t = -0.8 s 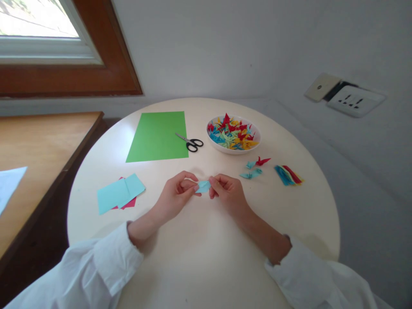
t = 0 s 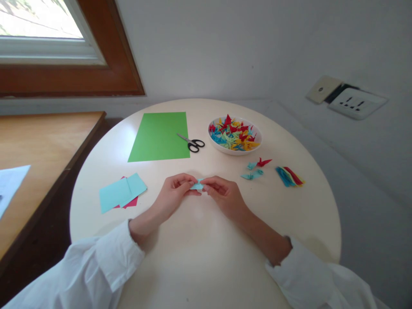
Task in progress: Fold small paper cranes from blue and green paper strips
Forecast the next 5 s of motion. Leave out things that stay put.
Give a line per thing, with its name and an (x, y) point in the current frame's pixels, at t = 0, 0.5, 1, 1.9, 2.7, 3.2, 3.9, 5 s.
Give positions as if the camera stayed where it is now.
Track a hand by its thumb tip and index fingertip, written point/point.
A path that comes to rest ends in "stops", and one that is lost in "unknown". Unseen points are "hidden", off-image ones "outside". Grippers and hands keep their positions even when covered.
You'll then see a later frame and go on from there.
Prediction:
left hand: (199, 182)/(198, 183) (207, 189)/(200, 186) (206, 187)/(201, 188) (203, 189)/(202, 189) (201, 187)/(199, 190) (201, 189)/(198, 191) (205, 186)/(199, 181) (206, 193)/(200, 183)
right hand: (203, 187)/(199, 185) (204, 185)/(201, 186) (203, 185)/(201, 185) (204, 185)/(203, 188) (204, 186)/(203, 186) (203, 187)/(202, 187) (204, 188)/(204, 189) (202, 186)/(204, 173)

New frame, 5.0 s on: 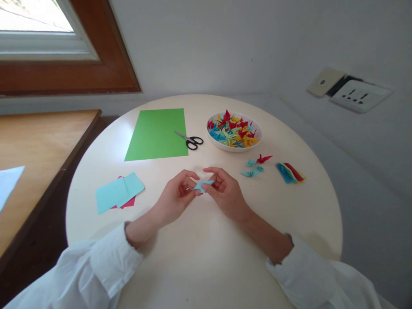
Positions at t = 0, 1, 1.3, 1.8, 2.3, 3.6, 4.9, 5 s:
left hand: (205, 192)/(199, 181) (195, 178)/(198, 176) (200, 185)/(196, 181) (202, 184)/(199, 181) (203, 186)/(199, 182) (204, 184)/(200, 184) (199, 188)/(199, 185) (199, 190)/(199, 185)
right hand: (201, 185)/(203, 171) (202, 186)/(203, 186) (203, 185)/(201, 183) (201, 187)/(199, 186) (202, 185)/(201, 189) (202, 185)/(203, 187) (204, 182)/(205, 176) (205, 181)/(206, 178)

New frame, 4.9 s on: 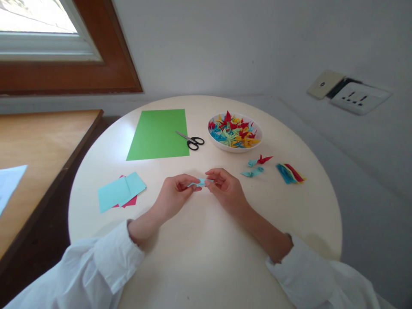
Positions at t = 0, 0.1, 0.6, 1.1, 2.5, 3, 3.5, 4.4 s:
left hand: (200, 187)/(200, 184) (200, 189)/(200, 185) (203, 185)/(196, 175) (203, 182)/(197, 172) (205, 184)/(202, 177) (201, 184)/(200, 183) stops
right hand: (205, 182)/(206, 176) (206, 181)/(207, 178) (203, 185)/(208, 184) (199, 191)/(209, 191) (208, 181)/(204, 179) (205, 185)/(200, 184) (202, 188)/(200, 187) (204, 186)/(204, 187)

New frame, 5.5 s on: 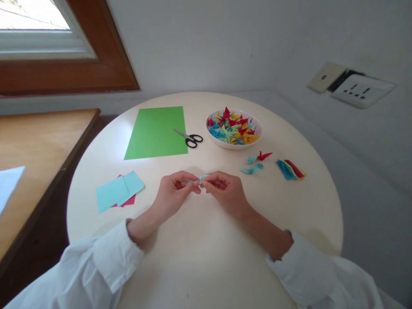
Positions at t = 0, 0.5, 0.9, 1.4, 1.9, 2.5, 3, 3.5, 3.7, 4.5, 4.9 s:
light blue partly folded paper crane: (200, 180) (199, 182) (200, 182) (199, 175) (202, 182) (200, 175) (200, 175) (201, 174) (201, 172) (198, 168) (197, 168)
left hand: (201, 181)/(199, 182) (199, 187)/(198, 185) (198, 187)/(196, 185) (199, 177)/(192, 176) (205, 176)/(200, 179) (204, 167)/(196, 180) (204, 167)/(197, 179) (203, 168)/(198, 182) (203, 168)/(198, 181) (200, 168)/(198, 168) (201, 168)/(199, 168)
right hand: (202, 183)/(202, 184) (201, 185)/(204, 186) (201, 183)/(210, 178) (200, 182)/(205, 182) (200, 174)/(209, 189) (196, 165)/(202, 179) (198, 165)/(204, 180) (200, 165)/(204, 181) (202, 166)/(206, 181) (202, 170)/(192, 168) (202, 171)/(202, 168)

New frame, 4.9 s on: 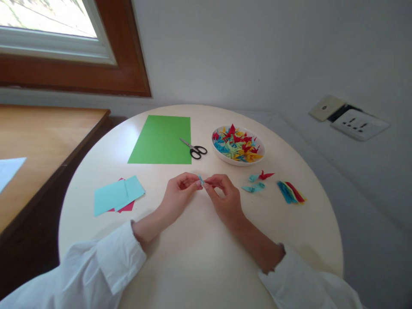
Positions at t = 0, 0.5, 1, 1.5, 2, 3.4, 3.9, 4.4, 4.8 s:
left hand: (205, 182)/(202, 182) (205, 182)/(200, 181) (206, 182)/(200, 181) (204, 183)/(203, 181) (205, 183)/(202, 182) (201, 183)/(200, 184) (199, 185)/(202, 188) stops

